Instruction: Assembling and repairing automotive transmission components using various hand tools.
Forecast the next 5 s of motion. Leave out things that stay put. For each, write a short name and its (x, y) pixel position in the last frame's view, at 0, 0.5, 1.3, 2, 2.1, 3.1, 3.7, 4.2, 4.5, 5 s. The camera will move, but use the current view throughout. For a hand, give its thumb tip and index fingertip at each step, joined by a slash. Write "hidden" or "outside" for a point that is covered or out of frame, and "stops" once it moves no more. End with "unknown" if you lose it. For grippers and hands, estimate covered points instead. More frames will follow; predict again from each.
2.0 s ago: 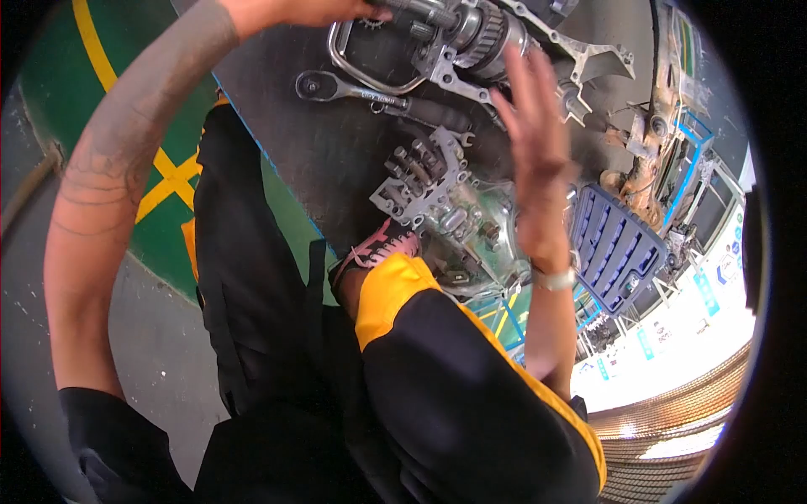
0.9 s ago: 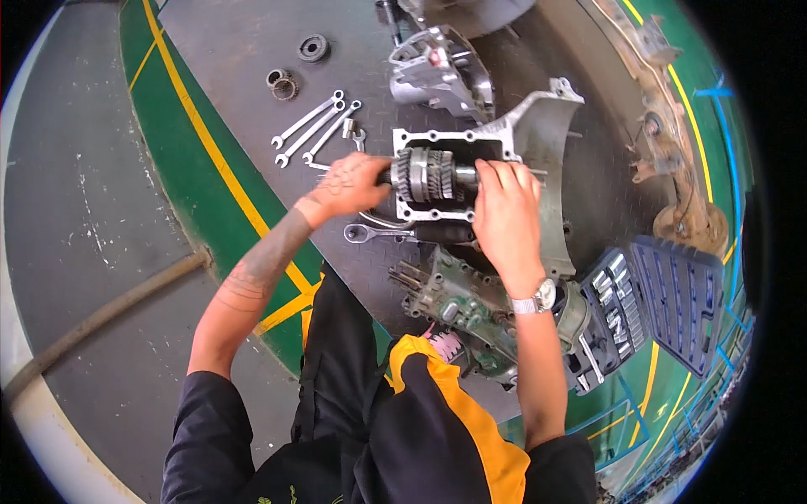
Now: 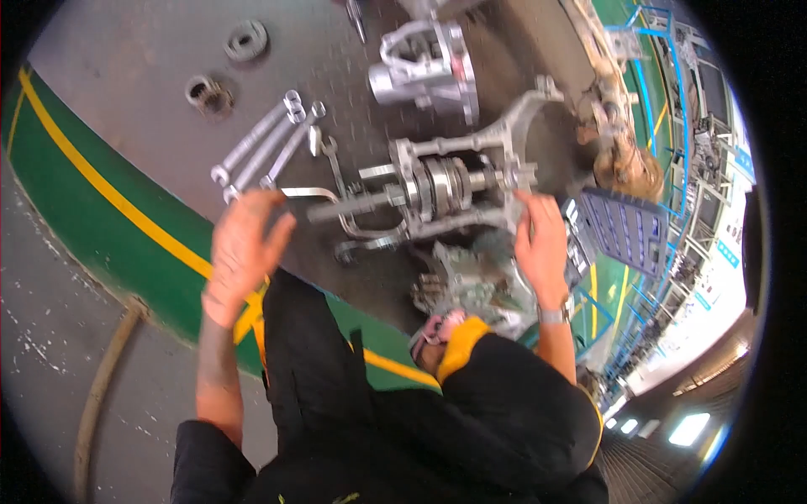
main shaft with gear cluster: (436, 188) (436, 188) (436, 188) (436, 188) (436, 188) (412, 178) (456, 261) (380, 288) (282, 293) (241, 305)
small gear with brass ring: (209, 97) (209, 97) (217, 105) (316, 207) (355, 217) (521, 249) (539, 267) (444, 299) (321, 285) (260, 283)
short input shaft with gear: (354, 15) (354, 15) outside (323, 26) (323, 26) (323, 26) (323, 26) (323, 26) outside outside
left hand: (295, 229)/(286, 198) (407, 221)/(386, 187) (230, 110)/(214, 82) (279, 153)/(316, 158) (324, 170)/(365, 179) (378, 200)/(357, 179) (414, 286)/(420, 261) (348, 310)/(347, 271) (296, 307)/(280, 284) (267, 319)/(235, 304)
right hand: (531, 223)/(524, 199) (281, 15)/(296, 5) outside (289, 238)/(296, 152) (343, 253)/(351, 167) (543, 249)/(524, 226) (586, 244)/(536, 221) (463, 389)/(448, 212) (321, 39)/(334, 16) (323, 2)/outside

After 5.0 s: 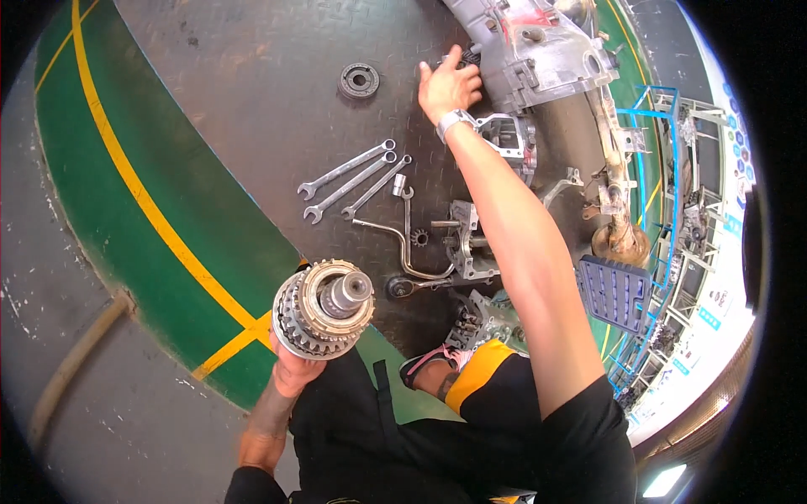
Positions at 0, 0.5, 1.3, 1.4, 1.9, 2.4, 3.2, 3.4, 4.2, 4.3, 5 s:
main shaft with gear cluster: (317, 314) (320, 301) (308, 295) (309, 291) (301, 267) (314, 274) (350, 280) (357, 282) (352, 300) (349, 311) (305, 295)
small gear with brass ring: (334, 297) (347, 279) (335, 274) (340, 271) (330, 238) (352, 252) (382, 263) (392, 265) (378, 289) (374, 303) (321, 284)
round synchronizer hub: (359, 82) (359, 82) (359, 82) (359, 82) (367, 78) (379, 228) (365, 257) (369, 265) (351, 286) (347, 299) (357, 270)
short input shaft with gear: (449, 63) (443, 66) (349, 127) stops
left hand: (331, 333)/(313, 312) (317, 323)/(304, 306) (295, 321)/(283, 295) (295, 319)/(284, 293) (292, 302)/(278, 273) (299, 305)/(283, 276) (326, 311)/(308, 275) (332, 314)/(317, 280) (332, 321)/(323, 298) (331, 325)/(322, 300) (297, 318)/(286, 298)
right hand: (428, 66)/(466, 54) (422, 64)/(442, 54) (365, 134)/(357, 101) (363, 111)/(364, 72) (362, 96)/(374, 76) (390, 285)/(389, 228) (381, 343)/(355, 189) (389, 333)/(328, 246) (362, 353)/(322, 255) (360, 373)/(310, 269) (380, 139)/(377, 88)

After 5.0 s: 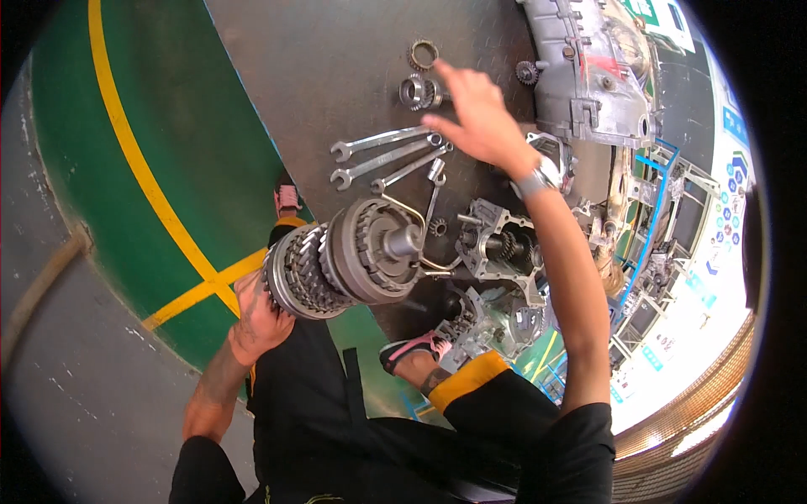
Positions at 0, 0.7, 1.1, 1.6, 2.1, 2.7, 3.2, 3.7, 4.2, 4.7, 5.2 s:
main shaft with gear cluster: (315, 270) (304, 252) (397, 319) (477, 303) (490, 248) (491, 240) (483, 235) (492, 231) (493, 226) (486, 228) (475, 212)
small gear with brass ring: (334, 260) (331, 242) (426, 318) (502, 307) (520, 255) (521, 249) (513, 252) (519, 253) (520, 251) hidden hidden
round synchronizer hub: (375, 249) (363, 236) (443, 315) (509, 307) (518, 252) (517, 245) (514, 249) (520, 245) (521, 243) (513, 246) (519, 249)
short input shaft with gear: (425, 92) (410, 227) (497, 325) (544, 314) (549, 260) (537, 252) (530, 250) (541, 254) (543, 257) hidden hidden
left hand: (300, 294)/(293, 271) (276, 283)/(260, 249) (326, 333)/(332, 299) (417, 311)/(428, 280) (446, 263)/(445, 229) (457, 252)/(458, 215) (440, 222)/(434, 210) (420, 219)/(418, 203) (421, 211)/(419, 199) (417, 208)/(434, 196) (502, 235)/(525, 216)
right hand: (432, 118)/(443, 66) (437, 249)/(423, 188) (500, 335)/(497, 294) (540, 322)/(548, 311) (543, 265)/(546, 254) (546, 256)/(554, 245) (553, 239)/(548, 244) (557, 239)/(550, 252) (557, 236)/(551, 243) (557, 238)/(551, 239) (552, 246)/(550, 239)

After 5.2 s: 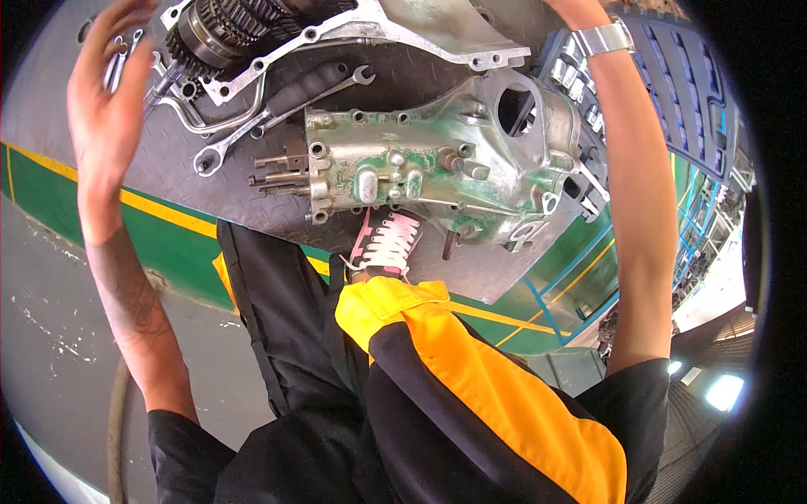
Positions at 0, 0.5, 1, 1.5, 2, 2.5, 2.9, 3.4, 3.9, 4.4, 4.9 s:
green-stained gearbox casing half: (441, 164) (441, 164) (441, 164) (501, 207) outside outside outside outside outside outside outside
left hand: (163, 41)/outside outside (255, 189)/(262, 116) (358, 231)/(302, 209) (39, 100)/(69, 94) (76, 72)/(113, 35) (88, 105)/(119, 58) (156, 85)/(148, 61) (163, 21)/(115, 16) (230, 53)/outside (209, 67)/outside
right hand: outside outside (629, 100)/(613, 96) (621, 251)/(610, 228) unknown

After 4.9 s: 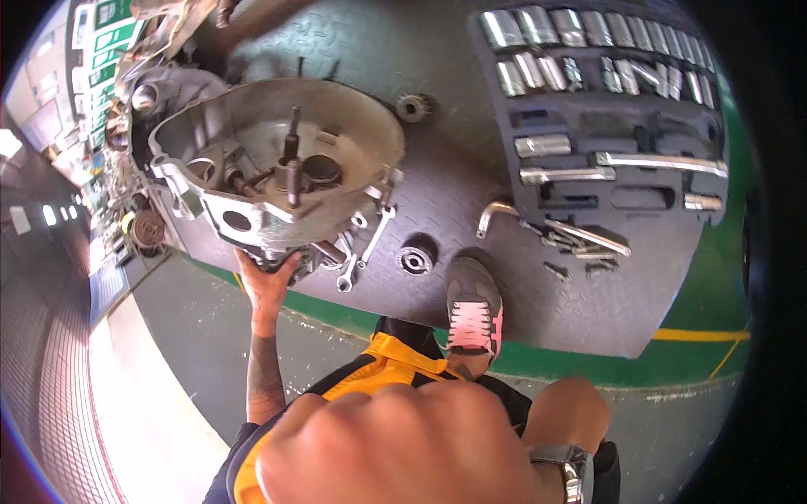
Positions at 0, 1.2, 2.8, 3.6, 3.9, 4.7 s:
green-stained gearbox casing half: (258, 208) (222, 275) stops
chrome speed handle wrench: (323, 276) (323, 276) (331, 271) (302, 321) (243, 299) (217, 367)
left hand: (295, 252)/(248, 232) (298, 264)/(250, 253) (342, 276)/(329, 265) (338, 310)/(334, 304) (321, 409)/(305, 417) (226, 286)/(261, 283)
right hand: (322, 473)/(342, 472) (333, 280)/(323, 268) (336, 294)/(346, 283) (349, 313)/(334, 308) (237, 274)/(267, 298) (159, 457)/(133, 425)

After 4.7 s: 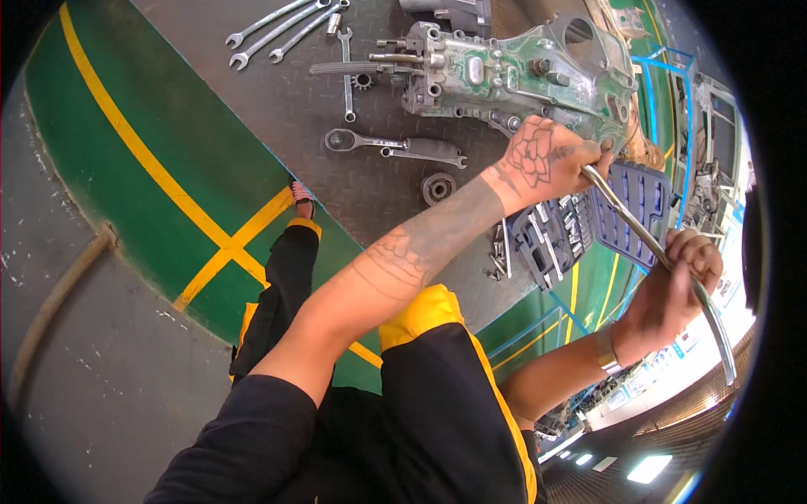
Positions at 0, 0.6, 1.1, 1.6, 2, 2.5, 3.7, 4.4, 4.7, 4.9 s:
chrome speed handle wrench: (630, 220) (626, 267) (644, 191) (618, 114) (606, 161) (593, 198) (577, 126) (642, 202) (624, 219) (645, 392)
left hand: (604, 162)/(577, 166) (615, 243)/(610, 238) (613, 162)/(600, 173) (606, 93)/(590, 98) (614, 117)/(599, 116) (557, 214)/(546, 220) (568, 154)/(567, 121) (588, 241)/(572, 222) (571, 234)/(559, 222) (500, 280)/(544, 242)

